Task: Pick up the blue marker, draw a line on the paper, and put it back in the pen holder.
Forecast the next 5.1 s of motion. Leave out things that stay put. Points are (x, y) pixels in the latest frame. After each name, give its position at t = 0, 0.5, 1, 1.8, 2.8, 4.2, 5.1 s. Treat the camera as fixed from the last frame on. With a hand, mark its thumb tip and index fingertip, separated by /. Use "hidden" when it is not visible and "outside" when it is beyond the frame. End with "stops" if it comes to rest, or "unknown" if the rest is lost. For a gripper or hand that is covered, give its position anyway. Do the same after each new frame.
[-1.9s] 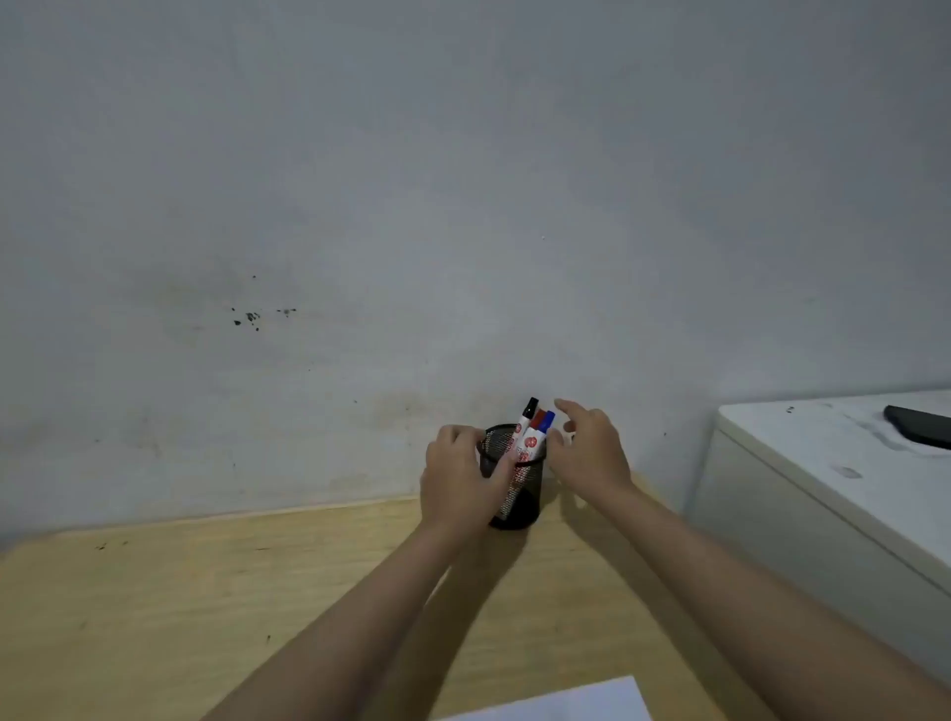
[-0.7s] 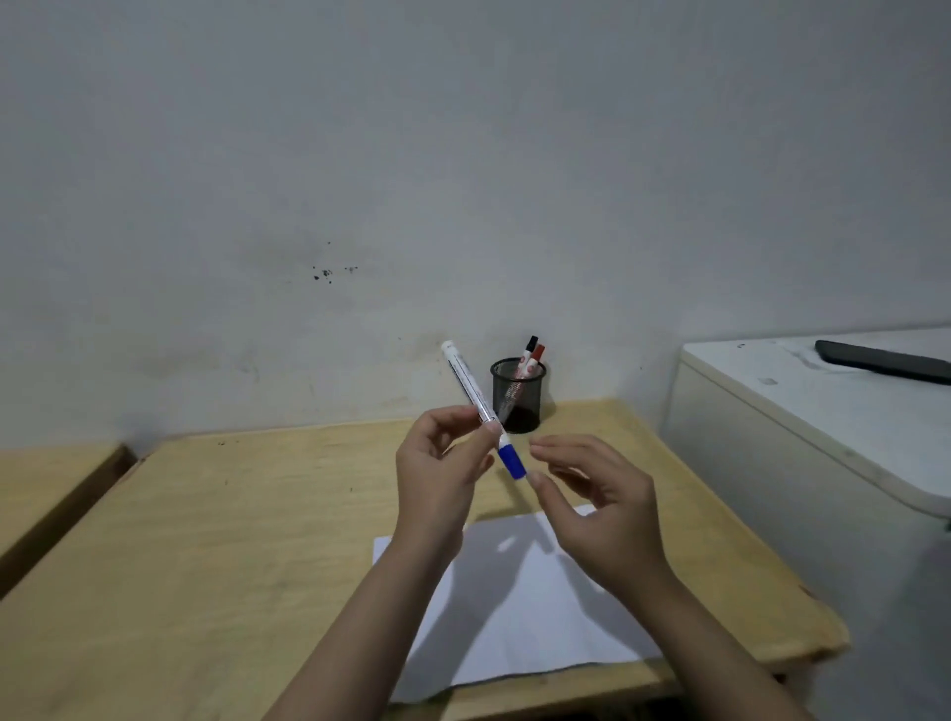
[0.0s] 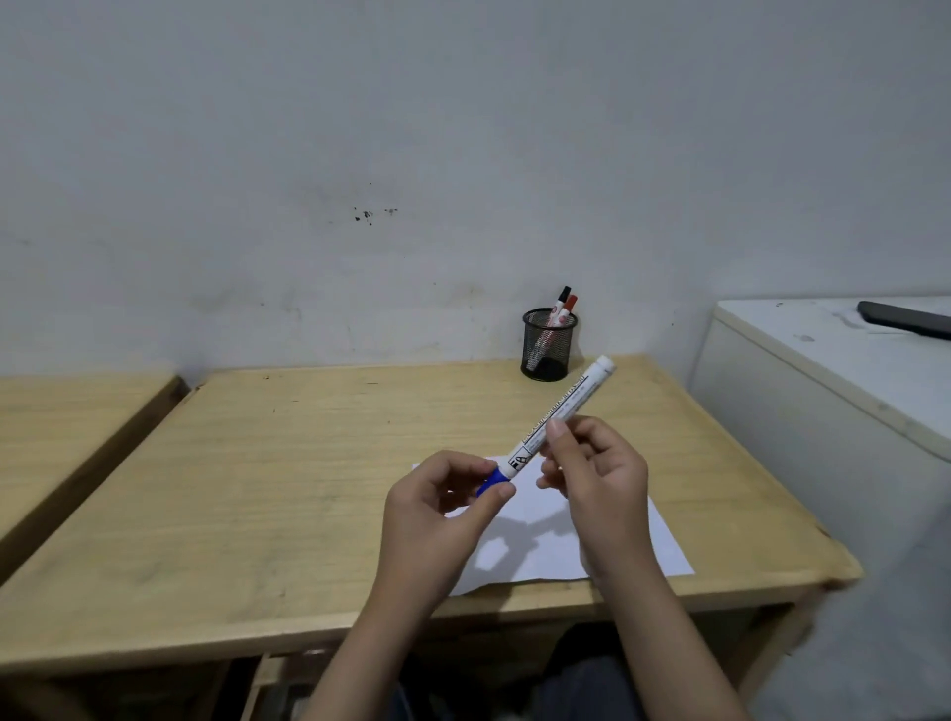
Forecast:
blue marker: (550, 421) (560, 426) (617, 386) (535, 380) (467, 438) (488, 429) (562, 418)
blue marker cap: (492, 482) (498, 477) (428, 464) (418, 435) (418, 435) (418, 435) (469, 417)
left hand: (508, 487)/(498, 472) (506, 486)/(507, 470) (430, 468)/(434, 451) (420, 454)/(410, 432) (423, 479)/(415, 464) (422, 486)/(415, 440) (460, 423)/(463, 415)
right hand: (545, 421)/(539, 431) (528, 427)/(520, 450) (587, 381)/(573, 399) (487, 387)/(496, 393) (432, 437)/(451, 445) (455, 409)/(472, 429) (510, 389)/(527, 413)

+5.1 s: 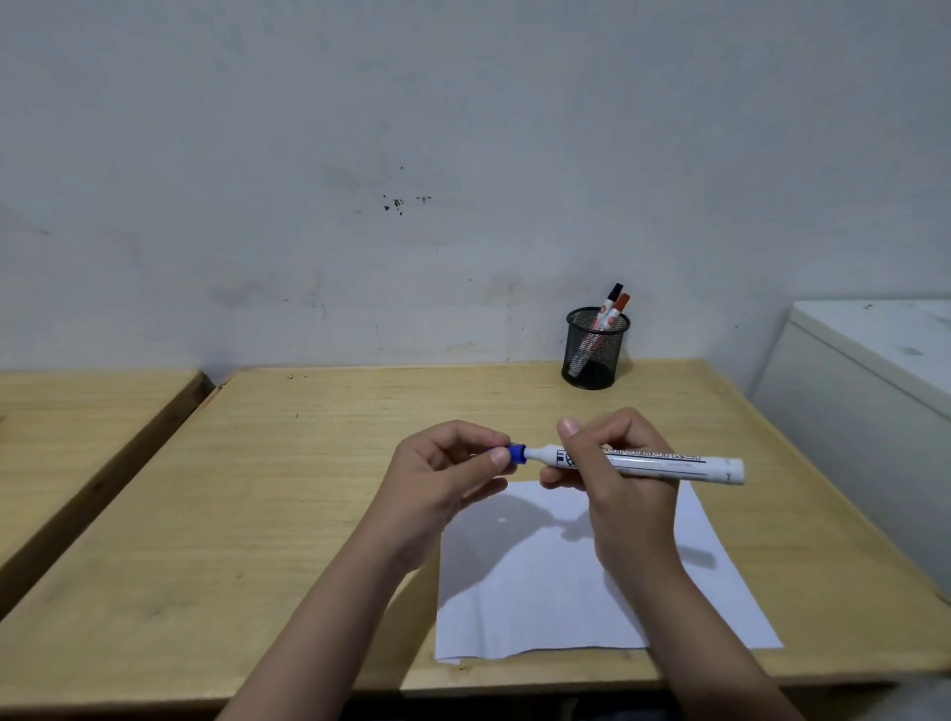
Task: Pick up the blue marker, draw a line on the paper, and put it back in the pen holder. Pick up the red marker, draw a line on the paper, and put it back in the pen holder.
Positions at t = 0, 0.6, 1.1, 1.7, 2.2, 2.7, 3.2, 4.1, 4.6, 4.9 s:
blue marker: (632, 464) (650, 490) (563, 447) (647, 261) (615, 326) (608, 332) (601, 337) stops
red marker: (600, 334) (600, 334) (600, 334) (600, 334) (600, 334) (602, 300) (561, 338) (617, 417) (620, 426) (666, 398)
blue marker cap: (514, 453) (542, 493) (508, 443) (691, 225) (630, 305) (627, 303) stops
red marker cap: (621, 302) (621, 302) (621, 302) (621, 302) (621, 302) (617, 269) (590, 388) (543, 467) (550, 478) (511, 482)
left hand: (504, 461)/(507, 449) (550, 503)/(541, 489) (515, 439)/(513, 436) (584, 307)/(567, 297) (601, 316)/(582, 312) (603, 316)/(586, 303) (574, 341)/(565, 332) (560, 481)/(557, 465) (551, 487)/(555, 483) (508, 494)/(513, 482)
right hand: (563, 421)/(585, 451) (555, 452)/(601, 488) (542, 452)/(547, 425) (674, 237)/(693, 211) (615, 302)/(635, 292) (611, 279)/(613, 270) (608, 395)/(607, 377) (562, 429)/(562, 440) (565, 447)/(565, 457) (608, 409)/(595, 417)

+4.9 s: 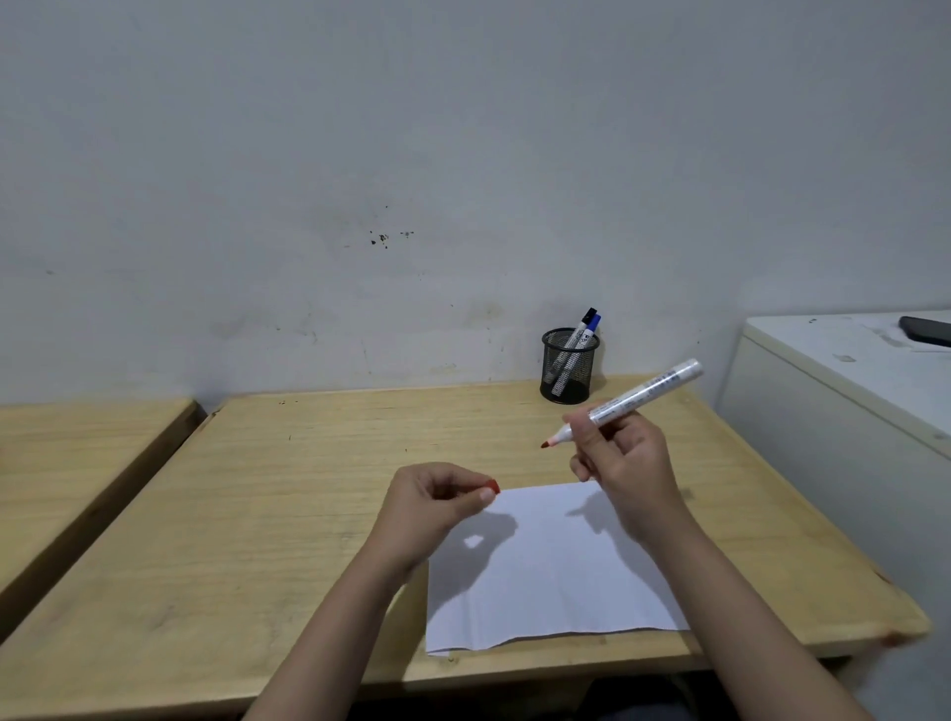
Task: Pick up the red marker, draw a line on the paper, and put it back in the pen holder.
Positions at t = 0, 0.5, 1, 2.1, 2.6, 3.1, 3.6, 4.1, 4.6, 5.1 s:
red marker: (624, 403) (613, 439) (558, 450) (491, 475) (489, 474) (505, 469) (554, 440) (600, 443) (606, 436) (532, 422)
red marker cap: (492, 486) (446, 472) (448, 467) (448, 467) (448, 467) (448, 467) (469, 456) (497, 442) (522, 447) (492, 422)
left hand: (490, 498)/(494, 486) (440, 476)/(453, 455) (440, 502)/(431, 476) (442, 527)/(436, 497) (440, 525)/(434, 497) (440, 526)/(434, 494) (457, 466)/(468, 463) (488, 449)/(493, 438) (517, 455)/(516, 445) (492, 420)/(487, 413)
right hand: (574, 414)/(564, 423) (549, 447)/(557, 457) (493, 449)/(508, 456) (453, 473)/(470, 481) (451, 476)/(467, 481) (463, 458)/(482, 470) (514, 414)/(529, 432) (546, 413)/(569, 435) (541, 411)/(572, 438) (504, 437)/(533, 448)

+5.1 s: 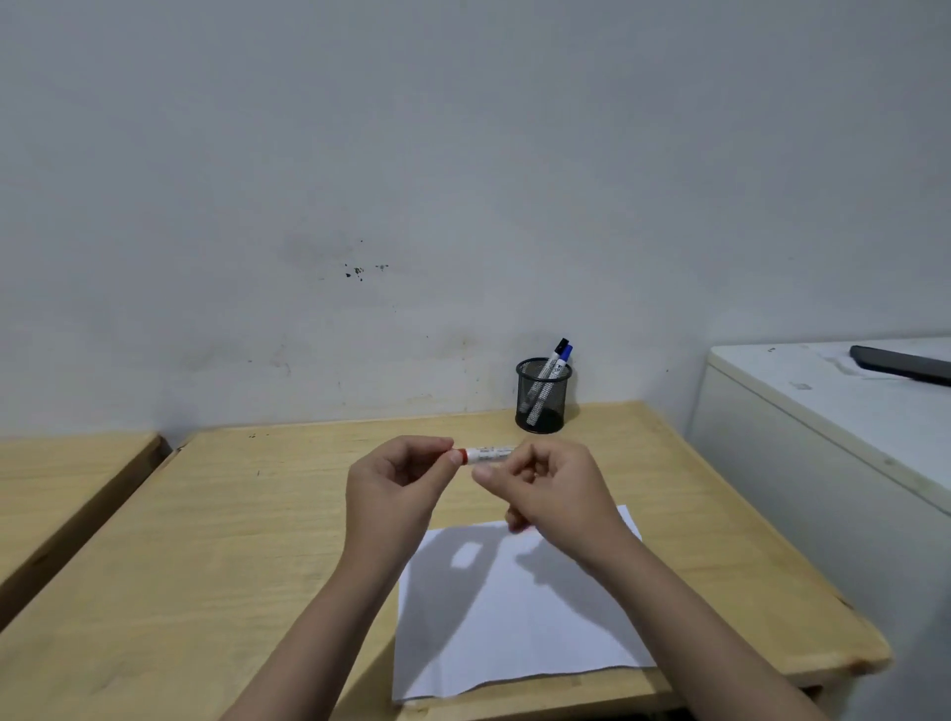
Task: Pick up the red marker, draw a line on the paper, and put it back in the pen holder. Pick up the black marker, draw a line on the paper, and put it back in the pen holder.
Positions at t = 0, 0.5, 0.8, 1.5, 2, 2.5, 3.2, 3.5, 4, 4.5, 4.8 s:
red marker: (502, 455) (584, 357) (582, 326) (564, 362) (554, 383) stops
black marker: (542, 378) (542, 378) (542, 378) (541, 370) (524, 341) (532, 363) (575, 489) (562, 497) (591, 479) (559, 487) (530, 487)
red marker cap: (461, 456) (591, 312) (608, 287) (582, 327) (567, 351) stops
black marker cap: (562, 346) (562, 346) (562, 346) (556, 339) (543, 352) (524, 398) (482, 498) (473, 514) (398, 482) (413, 501) (412, 502)
left hand: (461, 454)/(456, 447) (516, 366)/(509, 357) (537, 365)/(528, 357) (538, 367)/(523, 362) (518, 343)/(518, 340) (516, 400)/(503, 387) (497, 503)/(496, 475) (483, 514)/(493, 502) (409, 491)/(418, 469) (413, 520)/(408, 470) (419, 542)/(406, 514)
right hand: (472, 471)/(502, 482) (577, 344)/(589, 293) (584, 300)/(610, 281) (547, 340)/(555, 335) (547, 364)/(548, 358) (540, 387)/(549, 368) (518, 486)/(511, 490) (503, 496)/(499, 510) (521, 481)/(526, 484) (499, 494)/(506, 502) (466, 481)/(483, 491)

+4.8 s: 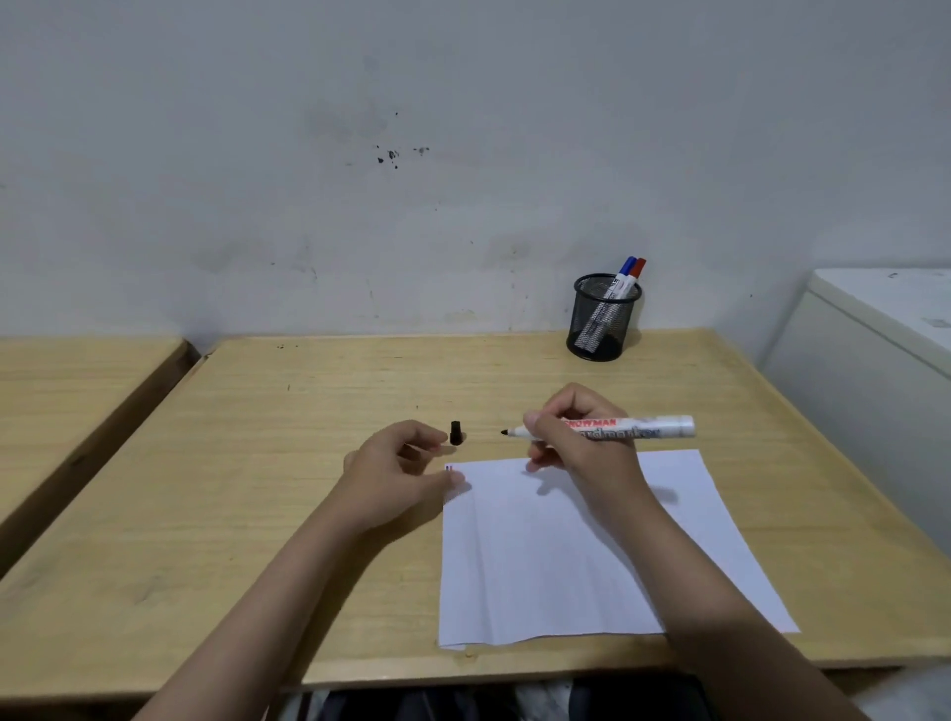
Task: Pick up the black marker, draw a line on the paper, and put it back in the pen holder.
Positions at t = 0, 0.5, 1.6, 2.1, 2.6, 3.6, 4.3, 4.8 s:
black marker: (599, 428) (521, 440) (510, 439) (555, 425) (620, 410) (655, 413) (633, 344) (668, 234)
black marker cap: (456, 433) (456, 433) (456, 433) (456, 433) (494, 410) (535, 406) (599, 297) (693, 199)
left hand: (465, 477)/(450, 445) (467, 497)/(455, 470) (466, 494)/(453, 473) (468, 456)/(463, 405) (489, 414)/(491, 405) (531, 411)/(529, 397) (584, 297)/(576, 292) (603, 285)/(590, 280)
right hand: (524, 417)/(545, 430) (471, 436)/(499, 448) (470, 451)/(496, 454) (503, 402)/(533, 426) (555, 378)/(588, 407) (546, 358)/(588, 397) (609, 333)/(606, 280) (677, 220)/(700, 191)

